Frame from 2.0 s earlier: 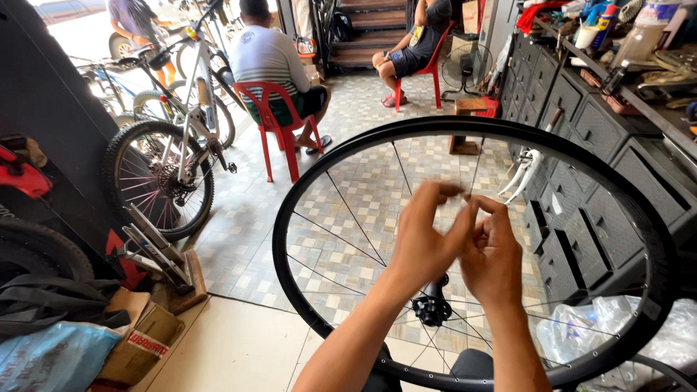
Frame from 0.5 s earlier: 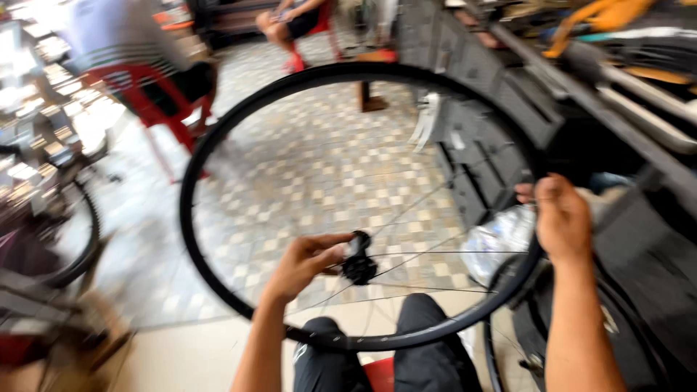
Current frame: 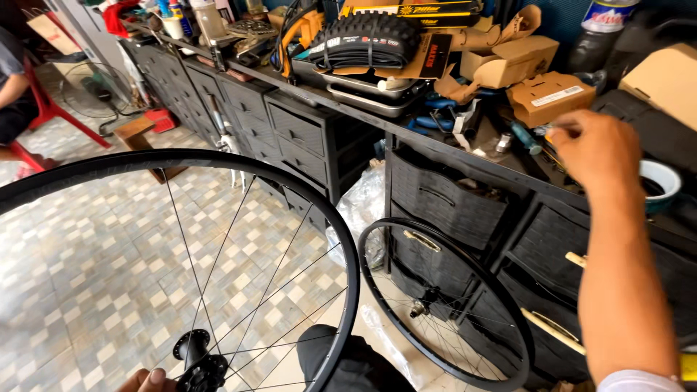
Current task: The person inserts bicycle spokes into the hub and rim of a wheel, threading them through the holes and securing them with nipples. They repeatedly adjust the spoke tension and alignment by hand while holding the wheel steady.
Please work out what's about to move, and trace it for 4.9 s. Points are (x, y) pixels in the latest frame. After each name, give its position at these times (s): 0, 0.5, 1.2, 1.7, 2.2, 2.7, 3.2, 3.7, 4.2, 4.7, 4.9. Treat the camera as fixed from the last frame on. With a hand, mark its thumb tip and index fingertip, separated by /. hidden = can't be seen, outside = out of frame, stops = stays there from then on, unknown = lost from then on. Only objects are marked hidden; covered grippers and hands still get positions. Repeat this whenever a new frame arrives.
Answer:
partly laced black bicycle wheel: (196, 348) (211, 342) (211, 343) (197, 344) (184, 337) stops
thin black spoke: hidden hidden (566, 116) (485, 179) (359, 276) outside outside outside outside outside (155, 344)
left hand: (162, 362)/(163, 384) (174, 357)/(181, 372) (175, 359)/(188, 372) (164, 361)/(181, 367) (157, 341)/(174, 347) (160, 336)/(178, 342) (160, 336)/(177, 344) (160, 341)/(177, 348) (160, 338)/(170, 332) (161, 345)/(176, 343) (161, 346)/(172, 337)
right hand: (543, 134)/(552, 125) (540, 158)/(557, 148) (570, 123)/(572, 129) unknown

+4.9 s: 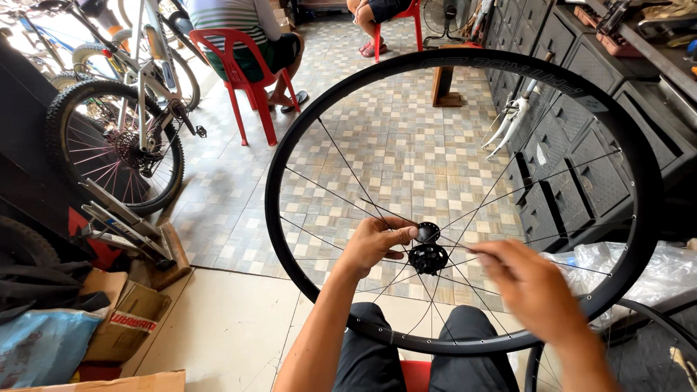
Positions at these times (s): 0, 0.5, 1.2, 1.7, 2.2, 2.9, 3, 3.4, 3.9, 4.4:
thin black spoke: (419, 226) (549, 231) (474, 193) (443, 199) (431, 207) (436, 253) (435, 256) (431, 281) (434, 321) (523, 279)
right hand: (479, 263)/(476, 251) (624, 270)/(619, 261) (498, 190)/(490, 183) (448, 202)/(447, 201) (442, 234)/(436, 226) (442, 279)/(464, 231) (440, 275)/(465, 239) (446, 288)/(431, 272) outside/(433, 384) (630, 297)/(620, 291)

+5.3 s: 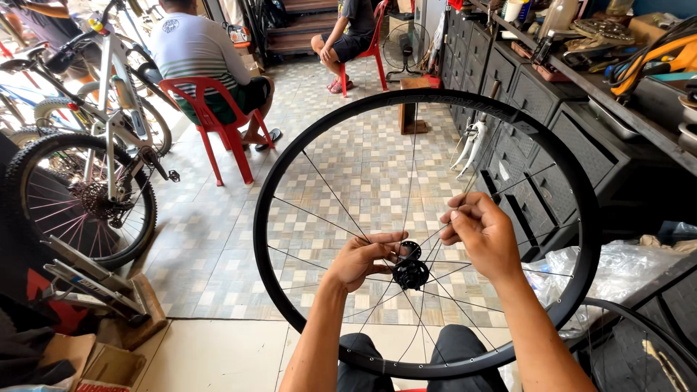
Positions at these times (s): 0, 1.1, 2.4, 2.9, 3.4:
partly laced black bicycle wheel: (409, 256) (407, 253) (404, 279) (414, 273) (416, 277)
thin black spoke: (463, 201) (455, 203) (422, 207) (428, 215) (424, 216)
left hand: (388, 249)/(402, 237) (384, 252)/(399, 241) (389, 109)/(396, 96) (409, 125)/(400, 98) (414, 131)/(403, 97)
right hand: (455, 214)/(450, 206) (448, 210)/(449, 188) (430, 247)/(425, 240) (428, 266)/(433, 256) (417, 282)/(426, 287)

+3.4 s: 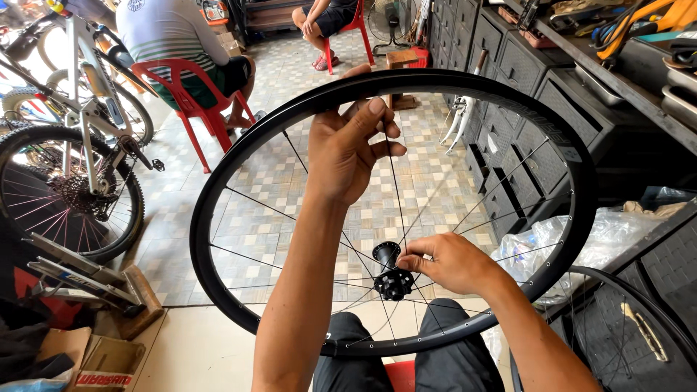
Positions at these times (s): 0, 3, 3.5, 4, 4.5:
partly laced black bicycle wheel: (388, 259) hidden (389, 256) (372, 274) (367, 276)
thin black spoke: (397, 196) hidden (376, 201) (367, 225) (363, 231)
small spoke nipple: hidden hidden hidden (366, 77) (354, 124)
right hand: (395, 262)/(406, 266) outside (593, 122)/(587, 104) (391, 78)/(377, 52) (370, 120)/(357, 114)

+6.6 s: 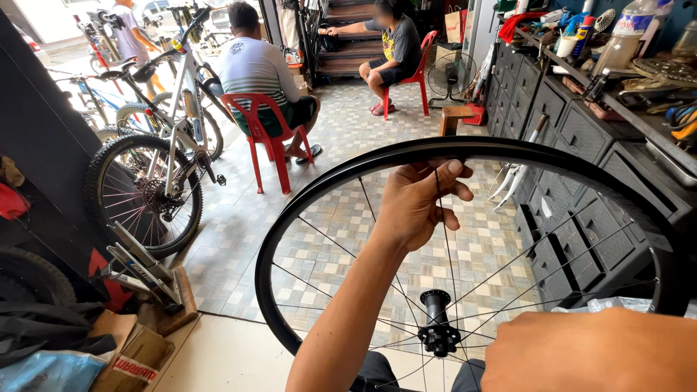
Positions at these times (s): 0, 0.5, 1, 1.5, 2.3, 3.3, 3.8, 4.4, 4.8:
partly laced black bicycle wheel: (437, 306) (431, 307) (412, 305) (416, 306) (418, 305) (438, 295) (431, 295) stops
thin black spoke: (449, 250) (439, 252) (405, 258) (394, 262) (393, 266) (438, 231) (448, 217) (442, 215) (441, 215)
small spoke nipple: hidden hidden (509, 152) (498, 138) (503, 169) hidden hidden hidden hidden
left hand: (454, 164)/(459, 161) (444, 170)/(450, 171) (389, 175)/(398, 178) (375, 180)/(386, 184) (367, 181)/(381, 184) (435, 155)/(438, 153) (421, 150)/(427, 149) (432, 152)/(436, 152) (433, 153)/(439, 152)
right hand: outside/(549, 387) (544, 335)/(514, 322) (527, 150)/(512, 141) (513, 141)/(510, 120) (520, 171)/(505, 162) (442, 249)/(446, 245) (439, 241)/(452, 233) (438, 247)/(449, 241) (437, 248)/(447, 242)

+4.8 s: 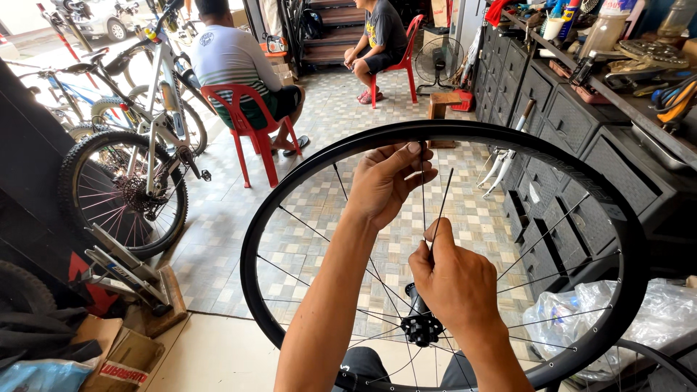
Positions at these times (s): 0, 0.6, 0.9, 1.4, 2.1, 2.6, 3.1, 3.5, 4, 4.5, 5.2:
thin black spoke: (424, 212) (425, 213) (423, 214) (424, 214) (428, 221) (426, 227) (431, 232) (431, 234) (430, 235) stops
left hand: (413, 147)/(420, 146) (418, 148)/(418, 148) (415, 146)/(420, 148) (419, 150)/(421, 150) (419, 155)/(426, 156) (424, 159)/(420, 160) (432, 160)/(429, 164) (427, 166)/(428, 166) (427, 165)/(432, 169) (426, 165)/(428, 167) (422, 168)/(428, 158)
right hand: (421, 246)/(431, 240) (422, 248)/(431, 243) (422, 247)/(432, 241) (418, 239)/(430, 234) (422, 251)/(434, 246) (418, 254)/(435, 249) (422, 257)/(439, 252) (422, 262)/(438, 255) (420, 263)/(440, 259) (420, 263)/(440, 260) (440, 257)/(454, 249)

